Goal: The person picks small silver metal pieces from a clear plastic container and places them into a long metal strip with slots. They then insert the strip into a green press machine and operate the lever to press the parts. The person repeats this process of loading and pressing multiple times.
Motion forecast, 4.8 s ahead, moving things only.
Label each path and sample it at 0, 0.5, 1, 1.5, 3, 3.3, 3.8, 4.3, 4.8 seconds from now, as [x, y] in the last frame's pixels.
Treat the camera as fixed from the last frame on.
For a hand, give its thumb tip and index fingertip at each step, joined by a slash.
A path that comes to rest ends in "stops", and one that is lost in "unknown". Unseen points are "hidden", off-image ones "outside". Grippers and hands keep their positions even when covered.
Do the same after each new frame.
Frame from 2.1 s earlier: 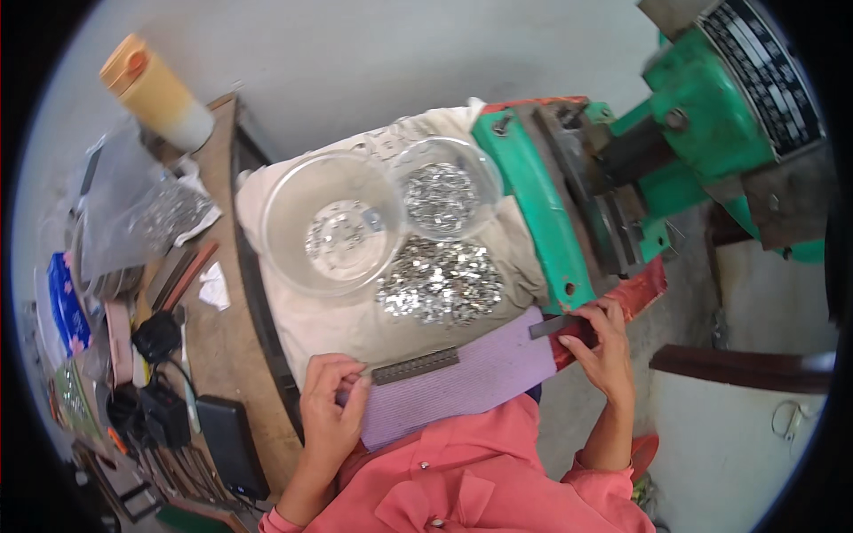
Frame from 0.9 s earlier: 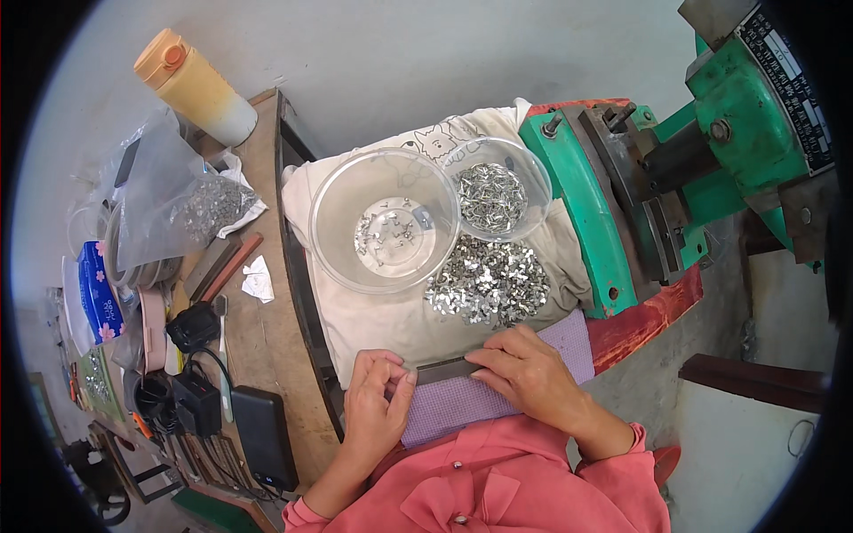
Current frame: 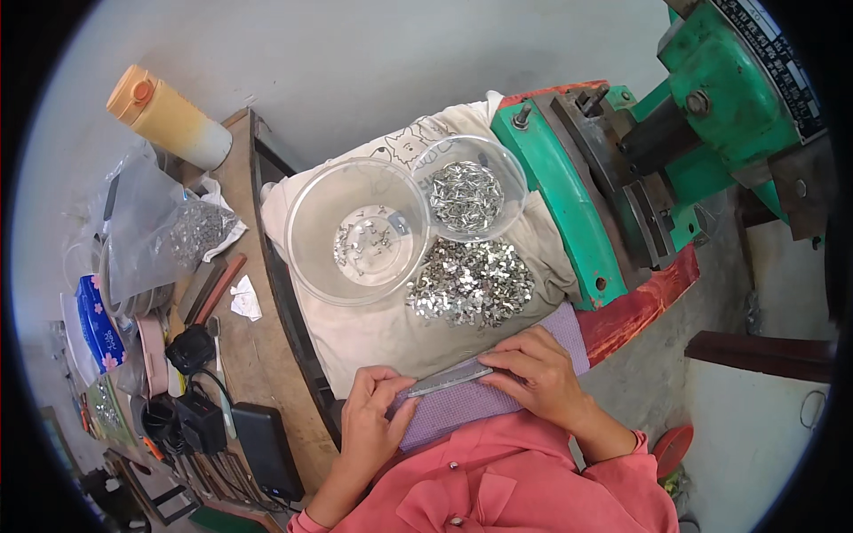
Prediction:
slotted dark metal strip: [448, 377] [470, 372] [649, 271] [649, 276] [627, 213] [627, 216] [638, 226] [632, 227] [615, 200]
plain flat metal cover strip: [448, 382] [474, 369] [656, 270] [656, 275] [635, 210] [635, 213] [646, 222] [638, 223] [623, 196]
left hand: [414, 400]/[408, 381] [427, 389]/[432, 373] [624, 252]/[633, 243] [639, 246]/[642, 238] [614, 276]/[644, 239] [617, 278]/[644, 238] [612, 285]/[624, 205] [621, 278]/[601, 189] [619, 235]/[595, 155]
right hand: [487, 380]/[487, 357] [508, 375]/[513, 359] [658, 298]/[675, 288] [657, 303]/[671, 297] [642, 213]/[636, 208] [645, 213]/[636, 207] [758, 250]/[766, 235] unknown

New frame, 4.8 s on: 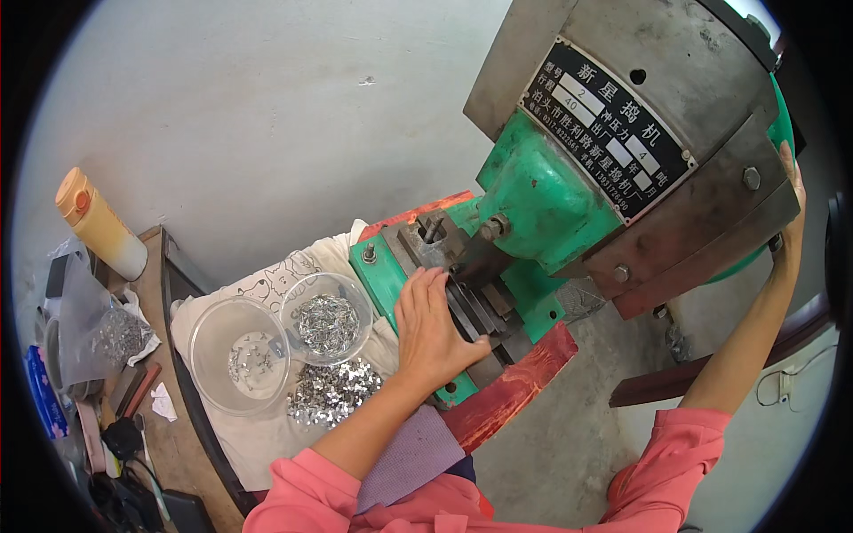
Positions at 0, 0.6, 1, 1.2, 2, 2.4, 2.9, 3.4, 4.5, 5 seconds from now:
slotted dark metal strip: [472, 308] [471, 299] [478, 300] [471, 300] [473, 300] [476, 300] [489, 335] [479, 333] [507, 345] [411, 386]
plain flat metal cover strip: [477, 304] [476, 295] [483, 297] [476, 296] [477, 297] [480, 296] [495, 331] [484, 330] [511, 345] [409, 385]
green press handwheel: [780, 147] [782, 145] [793, 145] [785, 137] [789, 135] [786, 131] [788, 180] [720, 296] stops
left hand: [479, 338]/[446, 273] [479, 328]/[447, 264] [483, 326]/[452, 262] [479, 326]/[446, 262] [482, 325]/[448, 260] [483, 322]/[447, 260] [490, 366]/[460, 302] [483, 371]/[452, 301] [482, 364]/[467, 312] [366, 379]/[382, 371]
right hand: [791, 150]/[776, 143] [787, 112]/[777, 107] [777, 210]/[777, 198] [755, 247]/[752, 232] [785, 193]/[778, 188] [764, 236]/[762, 223] [778, 214]/[773, 207] [632, 288]/[642, 280] [529, 386]/[544, 381] [429, 388]/[427, 373]

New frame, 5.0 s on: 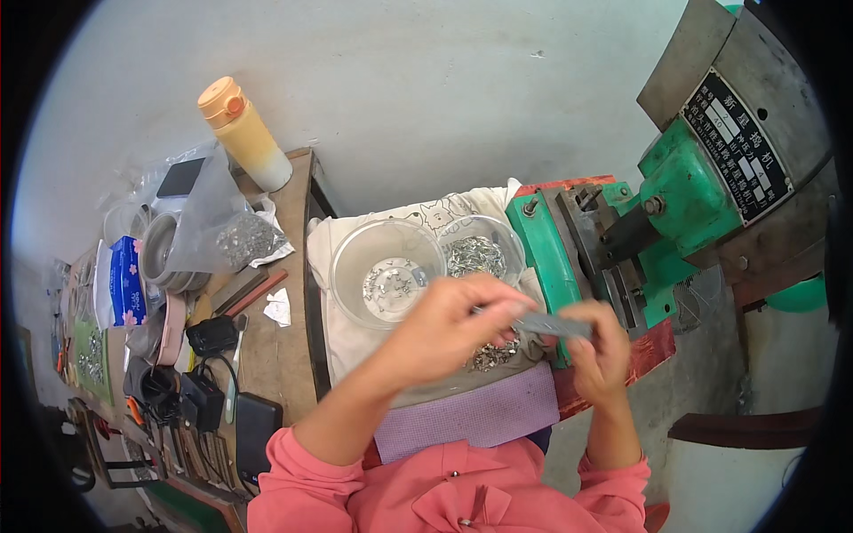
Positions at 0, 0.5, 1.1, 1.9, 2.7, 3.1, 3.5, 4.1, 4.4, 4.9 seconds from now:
slotted dark metal strip: [549, 328] [372, 241] [461, 428] [456, 420] [456, 420] [456, 420] [456, 420] [454, 421] [459, 421] [461, 415]
plain flat metal cover strip: [552, 324] [430, 267] [537, 407] [541, 397] stops
left hand: [515, 312]/[526, 309] [363, 261]/[367, 231] [447, 430]/[454, 429] [427, 399]/[425, 387] [424, 385]/[415, 382] [424, 388]/[421, 382] [424, 386]/[417, 380] [427, 434]/[424, 427] [428, 439]/[424, 428] [432, 431]/[430, 413]
right hand: [560, 335]/[561, 321] [452, 267]/[455, 256] [557, 395]/[564, 394] [470, 401]/[476, 395] [458, 398]/[464, 392] [459, 398]/[465, 392] [460, 398]/[469, 392] [454, 396]/[457, 393] [475, 349]/[480, 347] [463, 354]/[464, 348]

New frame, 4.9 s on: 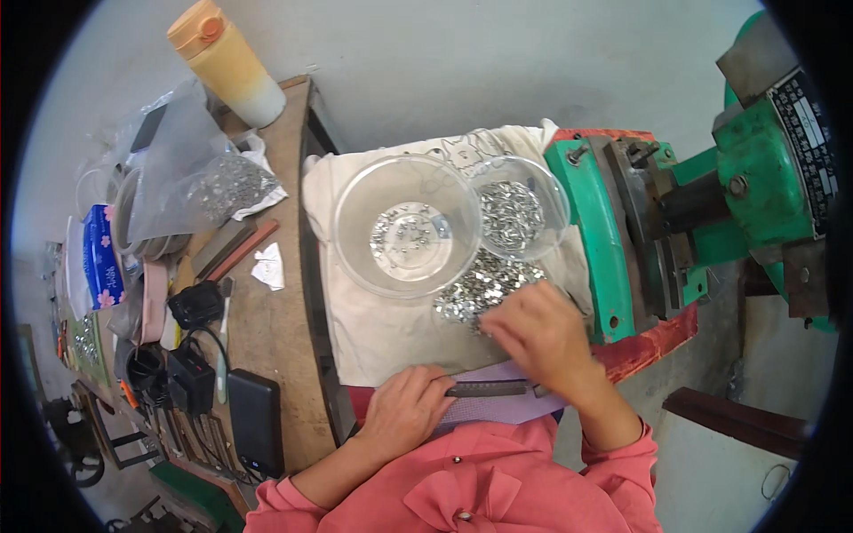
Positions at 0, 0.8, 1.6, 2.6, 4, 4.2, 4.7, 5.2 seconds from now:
left hand: [450, 403]/[449, 384] [444, 367]/[459, 341] [435, 348]/[434, 337] [436, 353]/[435, 337] [425, 357]/[421, 349] [418, 363]/[415, 354] [457, 398]/[455, 388] [447, 400]/[452, 390]
right hand: [493, 322]/[496, 315] [500, 340]/[503, 334] [478, 348]/[482, 342] [472, 358]/[465, 346] [480, 378]/[480, 367] [467, 360]/[463, 348] [467, 360]/[468, 351] [490, 372]/[492, 360]

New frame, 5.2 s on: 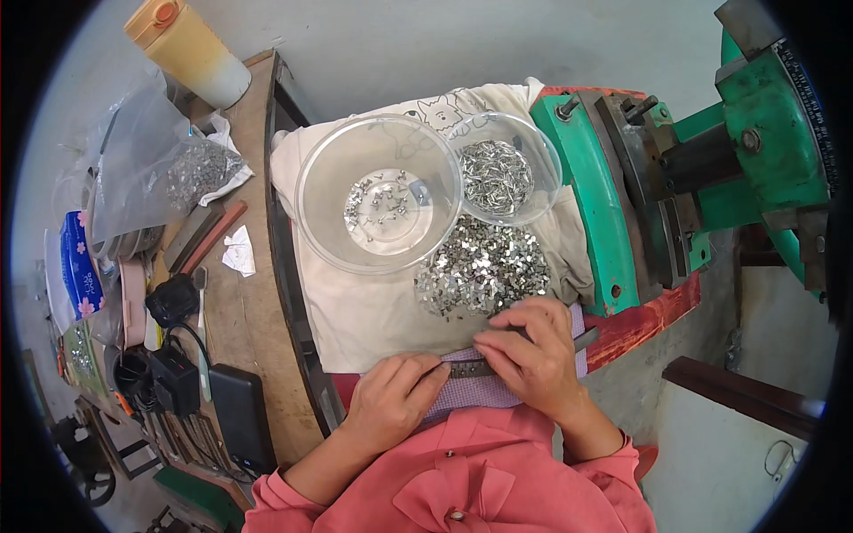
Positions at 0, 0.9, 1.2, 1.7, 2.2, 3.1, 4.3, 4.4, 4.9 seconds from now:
left hand: [439, 382]/[442, 371] [441, 382]/[436, 368] [453, 384]/[447, 368] [456, 381]/[451, 366] [448, 386]/[449, 363] [432, 365]/[431, 360] [399, 349]/[406, 337] [397, 348]/[405, 335] [412, 355]/[416, 343]
right hand: [483, 350]/[485, 337] [492, 375]/[495, 365] [491, 345]/[495, 334] [480, 341]/[486, 332] [478, 353]/[479, 335] [479, 381]/[479, 372] [488, 346]/[493, 340] [480, 340]/[486, 333] [475, 338]/[477, 330]

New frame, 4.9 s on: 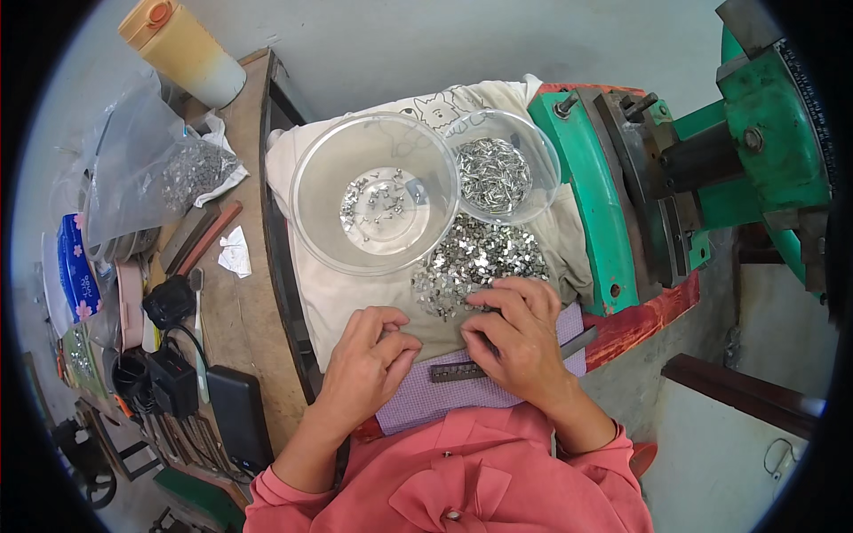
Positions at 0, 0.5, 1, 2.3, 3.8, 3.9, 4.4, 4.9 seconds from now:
left hand: [409, 356]/[413, 344] [423, 355]/[427, 344] [438, 373]/[436, 364] [454, 384]/[453, 372] [431, 389]/[434, 367] [432, 390]/[434, 368] [457, 384]/[454, 374] [456, 379]/[455, 370]
right hand: [472, 338]/[475, 330] [478, 343]/[481, 333] [469, 325]/[475, 321] [485, 327]/[486, 321] [492, 332]/[498, 324] [487, 330]/[495, 323] [493, 332]/[501, 325] [484, 332]/[493, 325]

